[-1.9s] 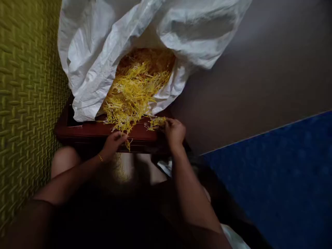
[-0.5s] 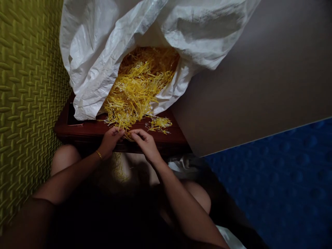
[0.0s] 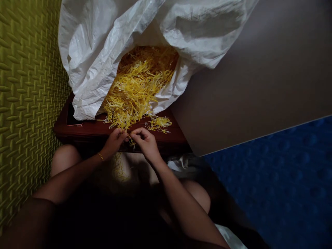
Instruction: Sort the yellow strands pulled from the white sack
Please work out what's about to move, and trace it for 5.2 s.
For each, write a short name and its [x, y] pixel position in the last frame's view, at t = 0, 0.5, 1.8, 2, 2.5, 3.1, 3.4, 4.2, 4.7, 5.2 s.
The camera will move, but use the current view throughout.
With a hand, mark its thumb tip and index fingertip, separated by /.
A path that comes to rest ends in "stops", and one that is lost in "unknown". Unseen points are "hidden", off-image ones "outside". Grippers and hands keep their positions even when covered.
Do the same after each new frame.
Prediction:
tangled bunch of yellow strands: [128, 136] [127, 136] [128, 135] [131, 133] [129, 137] [131, 135] [119, 129] [123, 129] [125, 128] [118, 141]
small pile of short yellow strands: [159, 124] [159, 124] [159, 124] [159, 124] [159, 124] [159, 124] [159, 124] [159, 124] [159, 124] [152, 120]
left hand: [129, 134]/[126, 136] [130, 138]/[130, 139] [130, 138]/[128, 139] [132, 139]/[129, 142] [125, 130]/[129, 136] [128, 131]/[128, 137] [116, 125]/[117, 133] [121, 128]/[123, 134] [124, 134]/[124, 142] [132, 164]/[126, 166]
right hand: [131, 134]/[132, 136] [131, 137]/[131, 139] [135, 137]/[135, 140] [143, 131]/[144, 133] [133, 142]/[135, 143] [137, 136]/[136, 138] [179, 121]/[177, 122] [128, 141]/[126, 140] [176, 120]/[172, 119] [147, 124]/[160, 113]

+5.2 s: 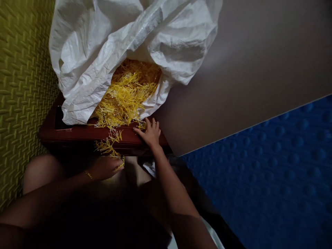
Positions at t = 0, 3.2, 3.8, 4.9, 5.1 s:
tangled bunch of yellow strands: [109, 146] hidden [106, 147] [103, 158] [100, 155]

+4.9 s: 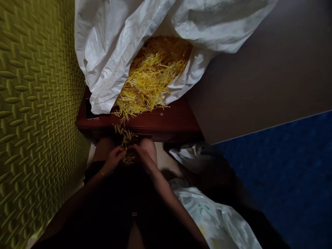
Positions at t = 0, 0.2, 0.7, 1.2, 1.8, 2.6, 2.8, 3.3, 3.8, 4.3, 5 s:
tangled bunch of yellow strands: [126, 142] [124, 139] [129, 139] [129, 136] [136, 143] [136, 139] [137, 141] [144, 143] [155, 144] [162, 160] [140, 143]
left hand: [126, 151]/[124, 154] [132, 157]/[129, 159] [122, 141]/[122, 141] [133, 145]/[133, 145] [131, 147]/[133, 146] [136, 142]/[136, 145] [138, 144]/[138, 148] [142, 148]/[146, 148] [154, 152]/[156, 152] [159, 160]/[164, 161] [144, 148]/[145, 151]
right hand: [133, 145]/[129, 148] [128, 149]/[126, 147] [133, 149]/[132, 148] [134, 150]/[131, 146] [147, 144]/[144, 144] [134, 158]/[131, 150] [150, 149]/[148, 141] [151, 139]/[151, 131] [160, 144]/[157, 138] [170, 155]/[165, 154] [147, 145]/[139, 140]

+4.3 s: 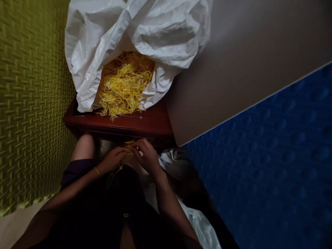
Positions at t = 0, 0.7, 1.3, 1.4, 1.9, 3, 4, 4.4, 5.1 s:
tangled bunch of yellow strands: [127, 153] [113, 138] [111, 143] [111, 143] [114, 143] [110, 147] [111, 143] [115, 141] [110, 138]
left hand: [125, 153]/[130, 155] [116, 143]/[118, 146] [112, 133]/[115, 143] [113, 135]/[115, 143] [114, 141]/[114, 145] [113, 141]/[115, 144] [114, 139]/[114, 143] [115, 138]/[115, 142] [113, 128]/[114, 131]
right hand: [133, 148]/[130, 147] [118, 140]/[112, 135] [119, 137]/[119, 137] [121, 137]/[120, 135] [141, 131]/[142, 132] [119, 129]/[120, 130] [119, 139]/[118, 134] [123, 135]/[120, 136] [156, 114]/[154, 113]

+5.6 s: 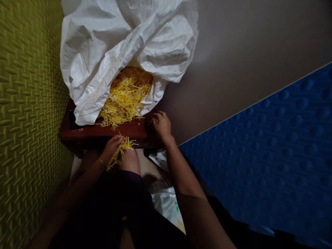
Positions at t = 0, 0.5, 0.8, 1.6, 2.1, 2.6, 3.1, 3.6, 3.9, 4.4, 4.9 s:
tangled bunch of yellow strands: [121, 149] [119, 148] [129, 152] [126, 145] [127, 149] [127, 148] [129, 146] [127, 147] [123, 149] [123, 143] [124, 144]
left hand: [124, 139]/[124, 141] [124, 138]/[123, 140] [125, 141]/[123, 141] [125, 144]/[125, 144] [127, 150]/[127, 151] [126, 146]/[125, 147] [126, 147]/[125, 147] [127, 146]/[126, 149] [122, 147]/[121, 148] [123, 144]/[120, 142] [123, 143]/[120, 142]
right hand: [153, 120]/[153, 115] [125, 153]/[123, 145] [128, 147]/[126, 145] [136, 144]/[136, 142] [148, 137]/[145, 138] [133, 149]/[132, 144] [128, 150]/[131, 144] [133, 140]/[133, 142] [155, 124]/[154, 123] [153, 122]/[151, 119] [126, 145]/[123, 145]

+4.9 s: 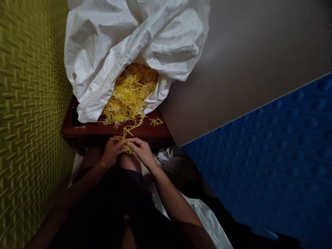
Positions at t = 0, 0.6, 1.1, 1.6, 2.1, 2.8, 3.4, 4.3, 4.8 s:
tangled bunch of yellow strands: [128, 141] [129, 145] [126, 143] [128, 139] [121, 145] [122, 139] [117, 142] [125, 143] [123, 145]
right hand: [129, 143]/[126, 142] [131, 141]/[130, 143] [137, 141]/[134, 140] [127, 146]/[126, 143] [159, 125]/[157, 125] [132, 143]/[130, 139] [130, 146]/[128, 147] [141, 151]/[139, 151] [139, 169]/[135, 168]

